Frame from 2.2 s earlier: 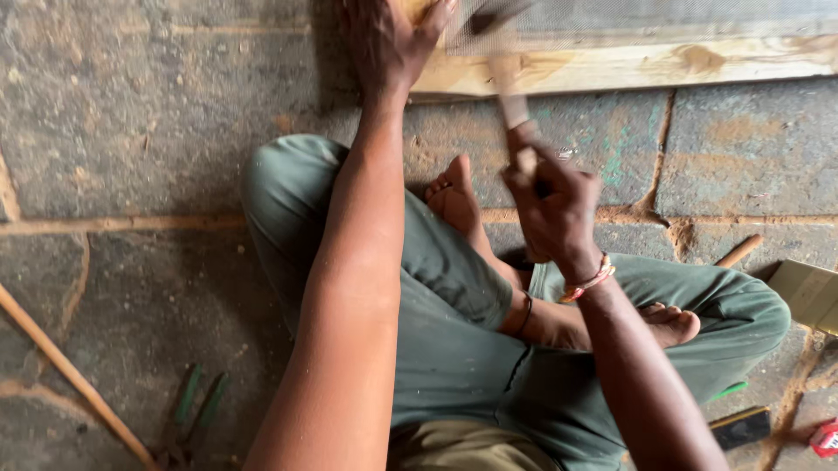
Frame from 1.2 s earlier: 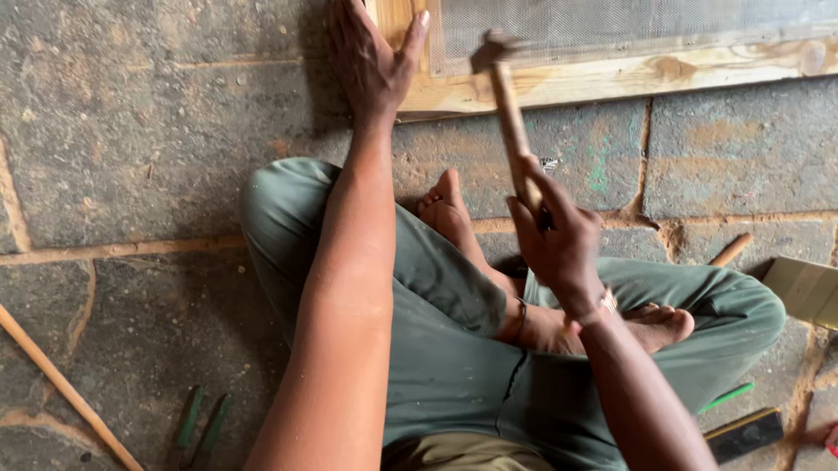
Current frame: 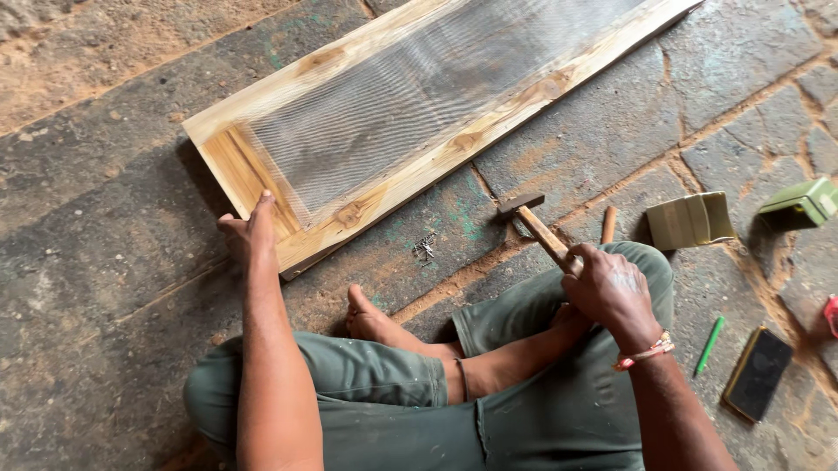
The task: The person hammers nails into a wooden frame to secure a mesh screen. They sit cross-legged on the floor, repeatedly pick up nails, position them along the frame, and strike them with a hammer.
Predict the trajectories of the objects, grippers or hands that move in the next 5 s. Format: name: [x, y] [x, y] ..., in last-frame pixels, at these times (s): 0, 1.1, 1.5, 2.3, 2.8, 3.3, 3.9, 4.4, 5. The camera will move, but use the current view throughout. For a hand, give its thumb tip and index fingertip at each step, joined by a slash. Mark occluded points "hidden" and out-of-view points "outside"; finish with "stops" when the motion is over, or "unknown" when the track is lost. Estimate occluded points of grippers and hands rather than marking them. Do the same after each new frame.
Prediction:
wooden-handled hammer: [555, 249] [569, 246] [572, 241] [593, 284] stops
wooden frame with mesh screen: [452, 72] [452, 72] [452, 72] [477, 84] [461, 94] [405, 112] [309, 31] [319, 104] [314, 103]
left hand: [268, 192]/[228, 217] [418, 245]/[415, 236] [424, 235]/[419, 238] [226, 123]/[224, 121] [200, 117]/[196, 120] [74, 158]/[63, 167] [177, 280]/[175, 280] [270, 265]/[268, 271] [282, 242]/[279, 246]
right hand: [571, 276]/[572, 256] [564, 272]/[590, 266] [568, 268]/[593, 265] [423, 223]/[442, 208] [407, 228]/[430, 207] [411, 314]/[423, 237] [414, 151]/[414, 132] [444, 134]/[460, 130] [432, 208]/[450, 164]

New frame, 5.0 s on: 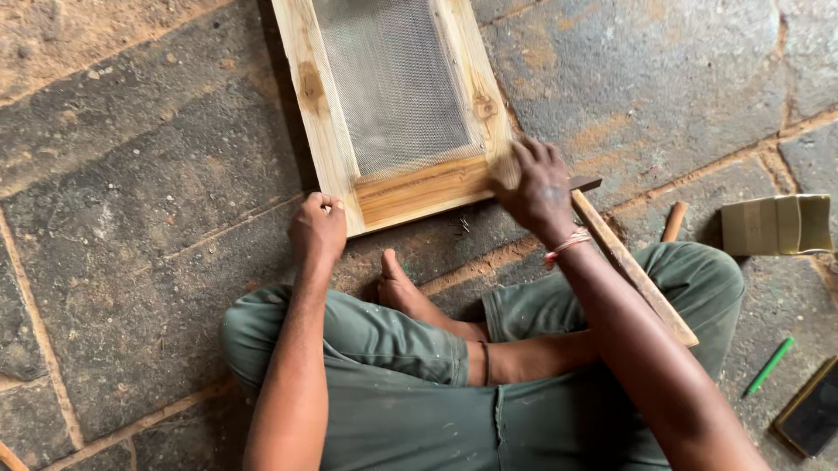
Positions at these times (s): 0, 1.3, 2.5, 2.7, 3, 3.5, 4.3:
wooden-handled hammer: [623, 258] [623, 258] [609, 208] [605, 200] [594, 162] [563, 183] [542, 172]
wooden frame with mesh screen: [382, 65] [422, 93] stops
left hand: [338, 201]/[335, 204] [447, 141]/[440, 146] [448, 154]/[441, 162] [439, 171]/[439, 172] [469, 165]/[466, 173] [464, 166]/[467, 164] [472, 157]/[461, 167]
right hand: [487, 183]/[513, 140] [462, 206]/[467, 140] [591, 229]/[622, 220] [593, 223]/[597, 208] [576, 190]/[575, 164] [553, 202]/[539, 162] [537, 199]/[532, 162]

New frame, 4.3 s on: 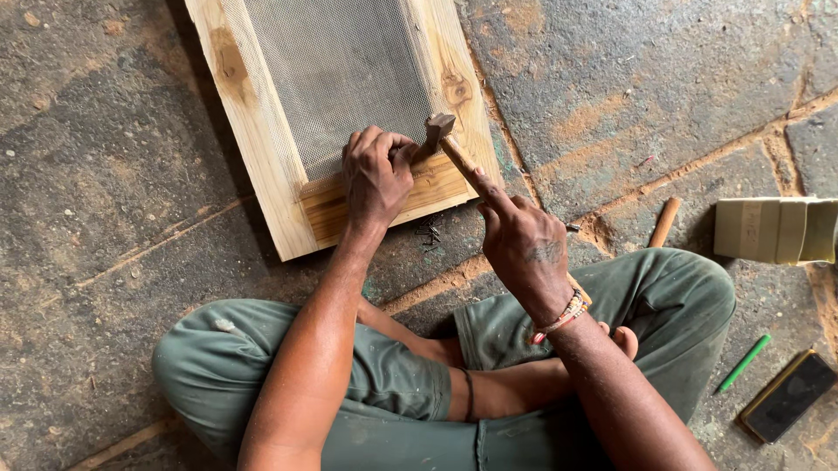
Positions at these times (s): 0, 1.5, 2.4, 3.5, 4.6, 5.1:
wooden-handled hammer: [487, 190] [479, 173] [489, 174] [506, 171] [509, 157] [497, 166]
small bunch of metal nails: hidden [406, 153] hidden [398, 134] [403, 146] [399, 147]
left hand: [415, 144]/[402, 155] [406, 151]/[398, 145] [407, 145]/[390, 146] [400, 136]/[411, 117] [403, 140]/[393, 125] [402, 138]/[388, 127]
right hand: [482, 208]/[479, 167] [483, 186]/[469, 150] [488, 191]/[486, 155] [496, 196]/[493, 159] [492, 166]/[481, 144] [490, 179]/[473, 149]

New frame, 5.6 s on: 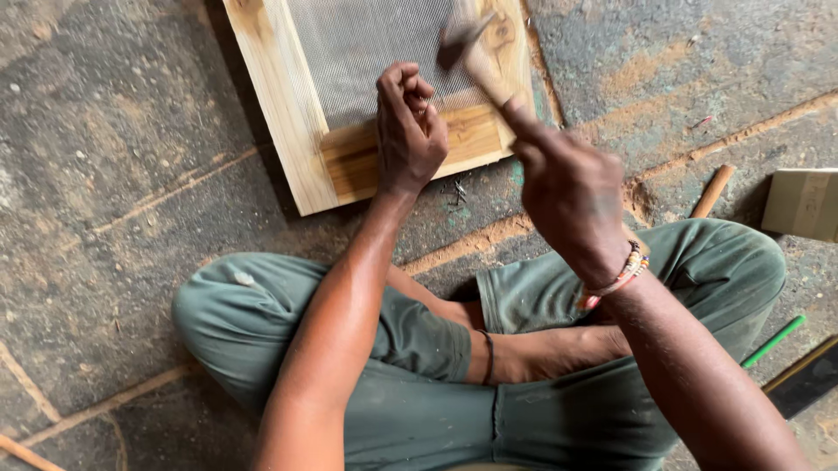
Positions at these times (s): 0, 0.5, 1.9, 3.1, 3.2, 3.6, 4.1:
wooden-handled hammer: [524, 128] [543, 144] [559, 157] [554, 156] [555, 156] [560, 143] [549, 140]
small bunch of metal nails: hidden hidden hidden [426, 108] [429, 107] [447, 103] [445, 108]
left hand: [419, 107]/[412, 70] [415, 111]/[427, 78] [449, 103]/[444, 104] [445, 99]/[436, 107] stops
right hand: [522, 144]/[506, 110] [538, 161]/[542, 119] [549, 169]/[552, 127] [545, 169]/[549, 128] [544, 170]/[548, 128] [546, 148]/[546, 109] [541, 145]/[524, 116]

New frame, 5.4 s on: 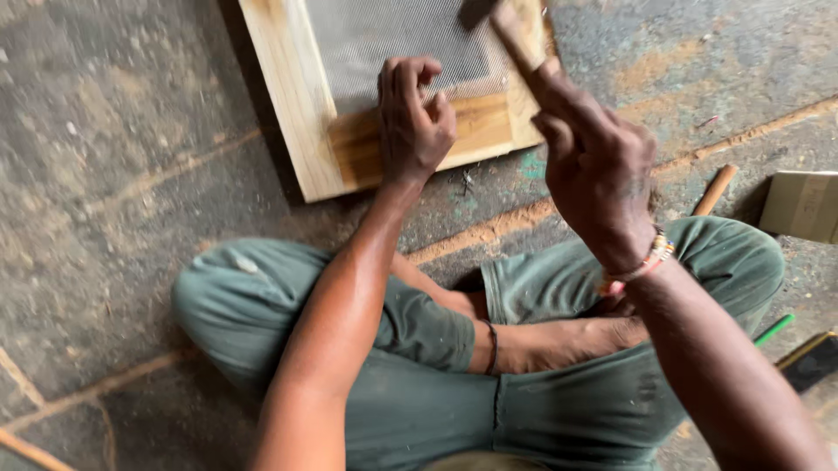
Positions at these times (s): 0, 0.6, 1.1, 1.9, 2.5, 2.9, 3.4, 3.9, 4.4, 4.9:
wooden-handled hammer: [550, 92] [559, 76] [563, 37] [546, 121] [529, 142] [604, 105] [630, 100] [622, 138] [647, 97] [640, 111]
small bunch of metal nails: hidden [433, 82] [433, 82] [427, 87] hidden hidden hidden hidden [518, 182] [519, 194]
left hand: [435, 96]/[434, 75] [433, 89]/[438, 61] [432, 96]/[439, 61] [430, 99]/[436, 65] [452, 94]/[427, 76] [439, 99]/[441, 89] [462, 120]/[461, 111] [470, 129]/[467, 120] [536, 175]/[529, 170] [526, 202]/[510, 203]
right hand: [549, 116]/[542, 75] [557, 111]/[527, 92] [564, 62]/[553, 35] [532, 140]/[527, 117] [529, 164]/[524, 130] [599, 132]/[620, 93] [626, 116]/[634, 86] [620, 151]/[602, 181] [639, 117]/[643, 93] [634, 119]/[637, 95]

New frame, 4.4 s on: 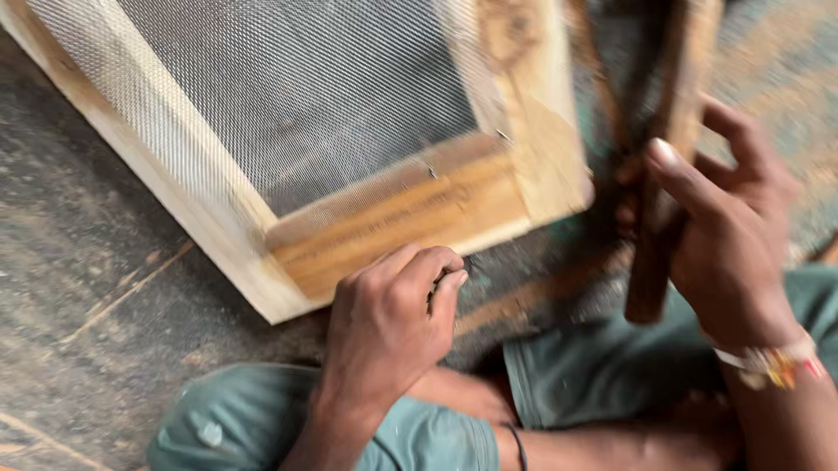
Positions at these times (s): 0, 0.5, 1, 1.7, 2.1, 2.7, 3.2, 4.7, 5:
wooden-handled hammer: [681, 111] [673, 128] [662, 133] [650, 135] [652, 132] [656, 134] [644, 156] [506, 212] [492, 222]
small bunch of metal nails: [435, 288] [486, 250] [486, 254] hidden hidden [380, 167] hidden [379, 158] hidden
left hand: [462, 275]/[453, 267] [494, 260]/[473, 262] [494, 263]/[474, 262] [496, 273]/[490, 266] [413, 206]/[411, 212] [376, 168]/[379, 154] [378, 157]/[358, 138] [379, 151]/[338, 143] [381, 147]/[341, 141]
right hand: [657, 152]/[680, 96] [652, 149]/[677, 93] [639, 152]/[660, 102] [627, 165]/[644, 117] [627, 161]/[649, 111] [628, 154]/[655, 102] [621, 196]/[650, 108] [505, 226]/[469, 188] [506, 239]/[460, 204]

